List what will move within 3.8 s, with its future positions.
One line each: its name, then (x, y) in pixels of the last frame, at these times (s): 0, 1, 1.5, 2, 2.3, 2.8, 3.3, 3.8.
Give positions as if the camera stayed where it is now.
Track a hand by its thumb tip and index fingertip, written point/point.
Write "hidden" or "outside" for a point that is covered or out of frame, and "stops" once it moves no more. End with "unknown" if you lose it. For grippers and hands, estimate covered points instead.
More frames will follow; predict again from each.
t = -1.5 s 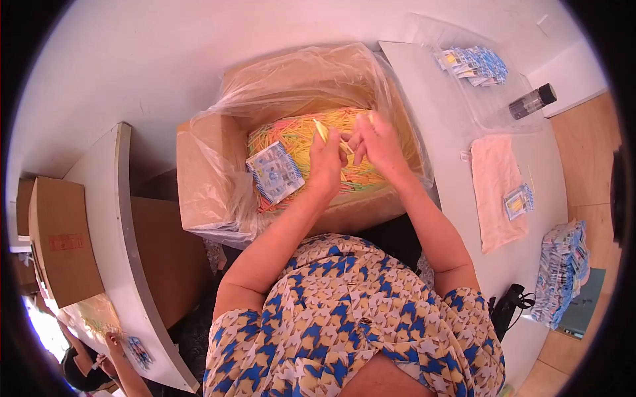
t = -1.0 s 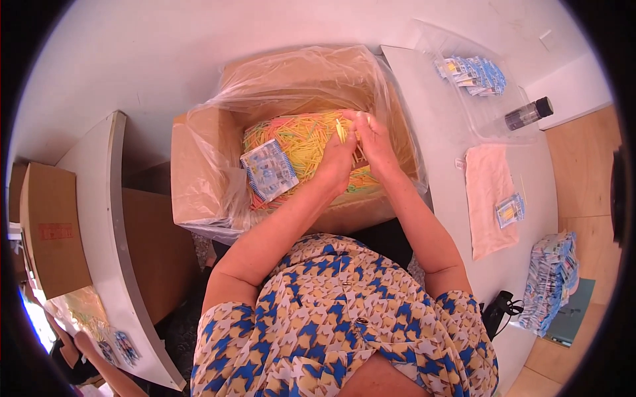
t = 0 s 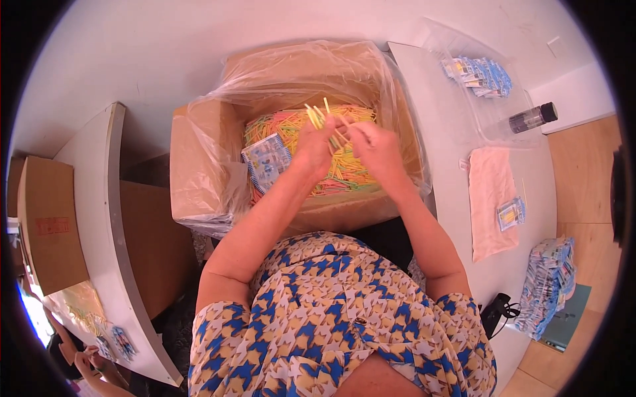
bundle of colored sticks: (321, 121) (341, 139) (357, 145) (364, 168) (362, 167) (364, 178) (382, 167) (382, 162)
blue and white packet: (267, 160) (267, 160) (267, 160) (289, 164) (291, 161) (337, 153) (338, 148) (334, 147)
left hand: (331, 115)/(338, 117) (353, 134)/(357, 128) (357, 151)/(348, 140) (275, 169)/(270, 145) (280, 169)/(276, 153) (323, 155)/(328, 154) (330, 144)/(331, 146) (326, 148)/(328, 148)
right hand: (355, 128)/(353, 134) (343, 169)/(333, 114) (348, 131)/(361, 137) (360, 158)/(368, 160) (358, 156)/(368, 158) (348, 166)/(359, 165) (368, 151)/(381, 152) (365, 139)/(381, 151)

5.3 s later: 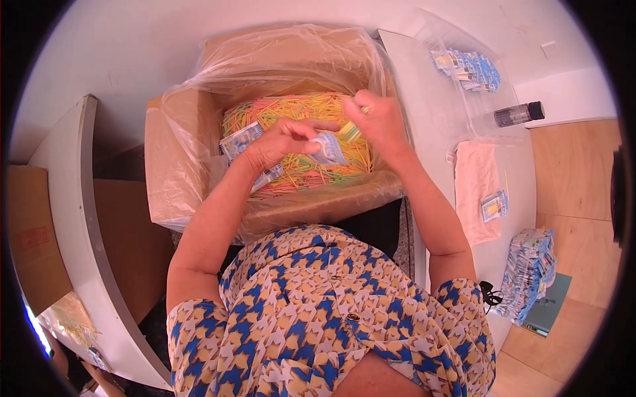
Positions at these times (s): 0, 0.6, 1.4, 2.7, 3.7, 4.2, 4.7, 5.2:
bundle of colored sticks: (353, 127) (355, 118) (336, 120) hidden hidden hidden hidden hidden
blue and white packet: (327, 149) (319, 139) (324, 140) (504, 181) (448, 199) stops
blue and white packet: (243, 144) (243, 144) (243, 144) (274, 147) (247, 120) (251, 120) (266, 132) (252, 114)
left hand: (320, 143)/(324, 141) (317, 138)/(319, 139) (317, 140)/(322, 137) (263, 157)/(255, 133) (256, 115)/(260, 115) (266, 115)/(270, 113) (263, 126)/(250, 118) (269, 107)/(271, 108)
right hand: (348, 100)/(364, 112) (353, 99)/(362, 110) (327, 109)/(341, 110) (512, 176)/(513, 169) (261, 113)/(267, 113) (275, 112)/(281, 111) (292, 126)/(294, 127) (288, 100)/(293, 98)

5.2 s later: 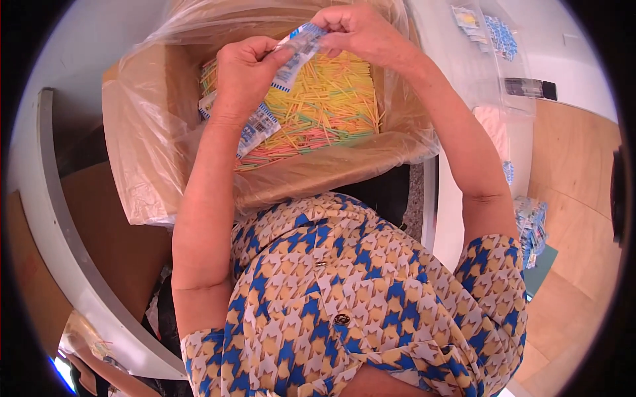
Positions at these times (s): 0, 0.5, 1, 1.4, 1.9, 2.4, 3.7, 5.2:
blue and white packet: (295, 56) (340, 37) (317, 63) (305, 68) (314, 82) (292, 110) (314, 110) (266, 124)
bundle of yellow sticks: hidden hidden (371, 48) (350, 54) (327, 37) (282, 61) (315, 70) (239, 93)
left hand: (289, 50)/(289, 53) (329, 38)/(330, 34) (304, 61)/(298, 65) (290, 67)/(283, 75) (309, 80)/(312, 82) (285, 107)/(291, 100) (298, 102)/(303, 98) (261, 117)/(275, 111)
right hand: (322, 41)/(325, 39) (386, 57)/(382, 56) (374, 58)/(375, 55) (338, 53)/(333, 60) (311, 41)/(301, 50) (263, 70)/(259, 44) (306, 60)/(316, 60) (269, 127)/(245, 64)

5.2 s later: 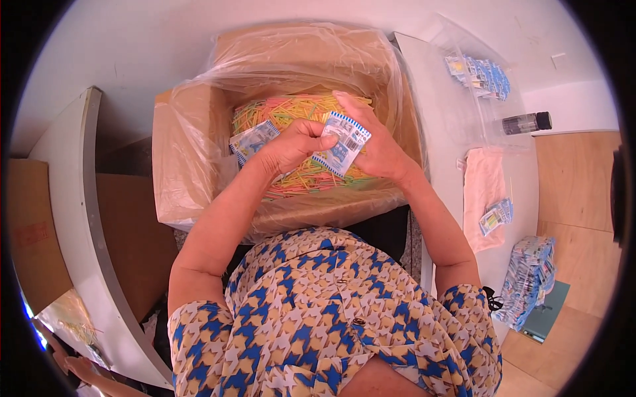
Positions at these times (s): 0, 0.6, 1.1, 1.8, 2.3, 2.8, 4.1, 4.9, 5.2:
blue and white packet: (341, 143) (377, 142) (378, 157) (369, 136) (375, 142) (382, 126) (504, 204) (454, 168) (454, 168)
bundle of yellow sticks: (327, 119) (360, 120) (370, 131) (392, 170) (386, 137) (373, 114) hidden hidden hidden
blue and white packet: (254, 143) (254, 143) (254, 143) (254, 143) (254, 143) (254, 143) (307, 152) (345, 134) (291, 115)
left hand: (336, 139)/(344, 139) (363, 145)/(366, 146) (363, 158)/(364, 155) (349, 143)/(352, 139) (354, 152)/(359, 148) (351, 138)/(351, 141) (305, 156)/(299, 125) (320, 124)/(319, 123) (269, 118)/(271, 115)
right hand: (339, 147)/(340, 101) (372, 135)/(370, 110) (353, 124)/(365, 129) (383, 154)/(390, 157) (382, 114)/(391, 123) (369, 132)/(379, 107) (505, 205)/(509, 197) (373, 148)/(374, 143) (307, 123)/(306, 115)

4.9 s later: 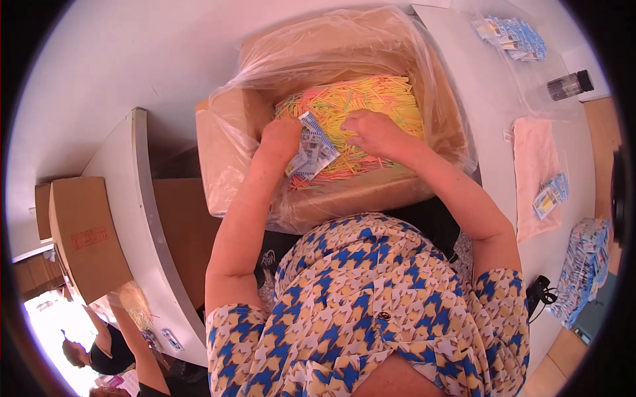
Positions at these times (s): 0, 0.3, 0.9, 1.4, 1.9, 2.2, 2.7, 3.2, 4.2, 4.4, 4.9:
blue and white packet: (311, 137) (256, 145) (265, 128) (254, 110) (264, 107) (266, 112) (271, 123) (281, 163) (257, 177) (278, 169) (310, 147)
bundle of yellow sticks: hidden hidden hidden hidden hidden hidden (334, 90) (277, 127) (245, 147) (261, 135) (349, 110)
left hand: (289, 131)/(290, 129) (236, 150)/(237, 147) (269, 133)/(268, 124) (256, 105)/(266, 108) (266, 110)/(268, 106) (268, 112)/(272, 109) (274, 123)/(277, 124) (294, 156)/(296, 150) (266, 168)/(269, 162) (284, 163)/(287, 155) (309, 147)/(312, 140)
right hand: (352, 137)/(352, 130) (272, 139)/(268, 132) (279, 135)/(283, 129) (269, 93)/(278, 96) (345, 104)/(344, 105) (348, 104)/(345, 102) (343, 106)/(341, 106) (276, 138)/(280, 138) (237, 153)/(249, 146) (252, 147)/(267, 137) (334, 84)/(343, 92)

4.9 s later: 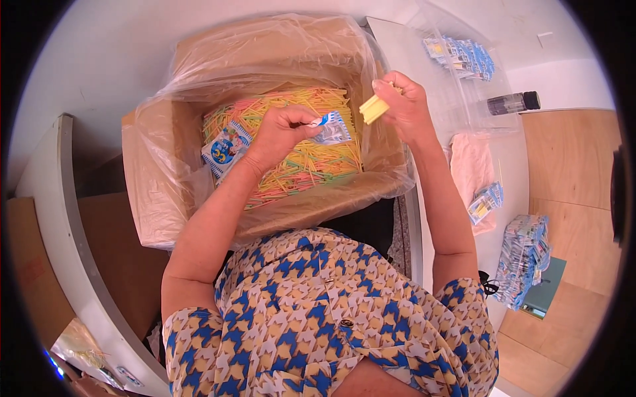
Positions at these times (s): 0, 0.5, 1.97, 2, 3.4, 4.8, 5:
blue and white packet: (331, 129) (328, 136) (331, 139) (331, 137) (322, 146) (539, 191) (539, 191)
bundle of yellow sticks: (376, 107) (355, 124) (349, 123) (351, 121) (335, 131) hidden hidden
blue and white packet: (225, 150) (225, 150) (225, 150) (225, 150) (225, 150) (246, 154) (245, 153)
left hand: (318, 132)/(322, 126) (314, 137)/(321, 128) (319, 139)/(325, 136) (319, 139)/(324, 135) (308, 153)/(315, 147) (279, 173)/(260, 146) (271, 156)/(262, 141)
right hand: (373, 82)/(375, 91) (345, 102)/(354, 112) (337, 113)/(349, 116) (340, 112)/(352, 114) (320, 120)/(334, 125) (528, 152)/(531, 146) (526, 139)/(527, 131)

